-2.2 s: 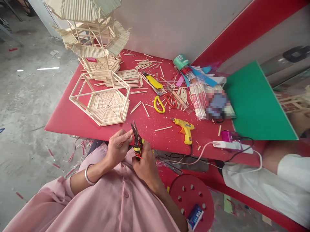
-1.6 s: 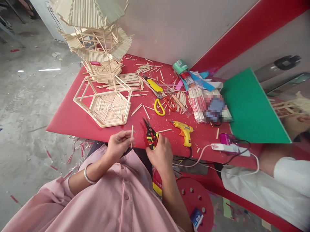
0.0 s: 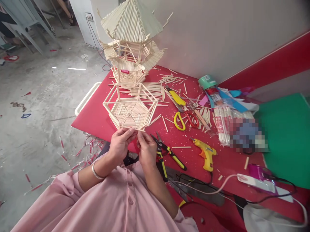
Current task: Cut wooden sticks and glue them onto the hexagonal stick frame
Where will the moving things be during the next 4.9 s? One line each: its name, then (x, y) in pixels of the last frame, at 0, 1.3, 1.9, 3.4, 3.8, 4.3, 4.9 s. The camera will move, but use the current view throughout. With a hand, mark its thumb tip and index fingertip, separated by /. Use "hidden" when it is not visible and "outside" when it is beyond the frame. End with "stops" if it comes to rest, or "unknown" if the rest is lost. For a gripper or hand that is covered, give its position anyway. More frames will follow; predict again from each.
short wooden stick: (135, 130) (134, 129) (133, 129) (127, 129) (128, 130) (120, 128) hidden
yellow hot glue gun: (207, 151) (207, 151) (207, 151) (210, 150) (189, 148) (141, 130) (139, 129)
left hand: (134, 128)/(132, 130) (131, 126)/(129, 129) (130, 126)/(128, 129) (129, 125)/(128, 128) (129, 127)/(128, 130) (126, 128)/(128, 129) (126, 128)/(128, 130)
right hand: (139, 132)/(136, 133) (140, 129)/(145, 128) (139, 128)/(144, 129) (202, 155)/(206, 153) (167, 154)/(179, 155) (139, 135)/(143, 131) (139, 133)/(141, 131)

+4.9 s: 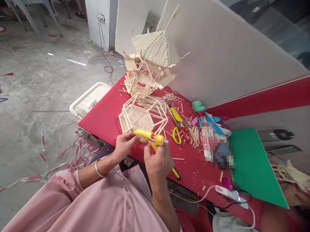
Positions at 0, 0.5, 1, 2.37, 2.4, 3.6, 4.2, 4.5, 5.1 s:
yellow hot glue gun: (152, 139) (152, 138) (154, 138) (169, 156) (169, 156) (165, 155) (169, 156) (171, 152) (192, 163)
left hand: (141, 136)/(140, 138) (140, 136)/(140, 136) (141, 136)/(140, 137) (139, 132)/(137, 135) stops
right hand: (152, 143)/(155, 141) (154, 143)/(155, 142) (153, 143)/(157, 142) (168, 156)/(175, 152) (168, 156)/(175, 152) (167, 158)/(171, 153) (166, 157)/(173, 154) (160, 157)/(167, 159) (188, 164)/(192, 161)

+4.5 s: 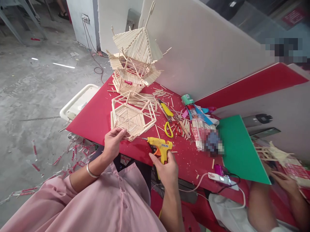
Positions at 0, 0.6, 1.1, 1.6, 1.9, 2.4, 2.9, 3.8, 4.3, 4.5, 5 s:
yellow hot glue gun: (161, 146) (183, 154) stops
left hand: (127, 129)/(125, 133) (127, 129)/(125, 132) (127, 129)/(126, 132) (127, 129)/(126, 133) (127, 129)/(126, 133) (127, 129)/(126, 133) (119, 131)/(114, 129) (123, 129)/(120, 128) stops
right hand: (151, 152)/(159, 153) (180, 156)/(184, 153) (134, 140)/(139, 133) (134, 137)/(138, 133) (135, 137)/(138, 133) (135, 137)/(138, 133) (136, 137)/(140, 132) (141, 136)/(143, 131) stops

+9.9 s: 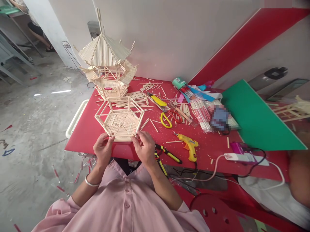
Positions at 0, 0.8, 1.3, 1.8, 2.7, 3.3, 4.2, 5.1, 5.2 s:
long wooden stick: hidden hidden hidden hidden hidden hidden hidden (164, 152) (156, 156)
left hand: (113, 136)/(112, 135) (113, 136)/(112, 135) (113, 136)/(111, 135) (112, 136)/(111, 135) (111, 140)/(107, 135) (151, 155)/(155, 154) (165, 135)/(162, 124) (163, 156)/(164, 149) (157, 158)/(159, 155)
right hand: (132, 137)/(133, 131) (132, 137)/(133, 131) (132, 137)/(133, 131) (132, 136)/(133, 131) (137, 142)/(138, 133) (236, 129)/(234, 118) (144, 106)/(144, 105) (195, 161)/(192, 161) (182, 167)/(178, 167)

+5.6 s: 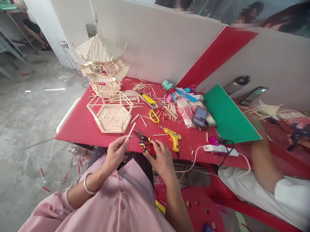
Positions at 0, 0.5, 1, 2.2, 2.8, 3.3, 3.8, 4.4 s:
black and yellow snips: (144, 140) (144, 140) (144, 140) (144, 140) (154, 142) (148, 140) (143, 131) (144, 131)
long wooden stick: (128, 136) (119, 134) (109, 126) (123, 141) (136, 134) stops
left hand: (129, 139)/(132, 138) (109, 137)/(115, 135) (93, 126)/(97, 127) (108, 143)/(110, 147) (135, 137)/(137, 142) (138, 137)/(138, 136) (138, 135)/(137, 136) (140, 135)/(140, 137)
right hand: (145, 151)/(151, 140) (130, 134)/(129, 131) (124, 126)/(124, 122) (140, 144)/(144, 134) (152, 157)/(158, 139) (145, 156)/(148, 139) (142, 141)/(151, 131) (146, 134)/(144, 130)

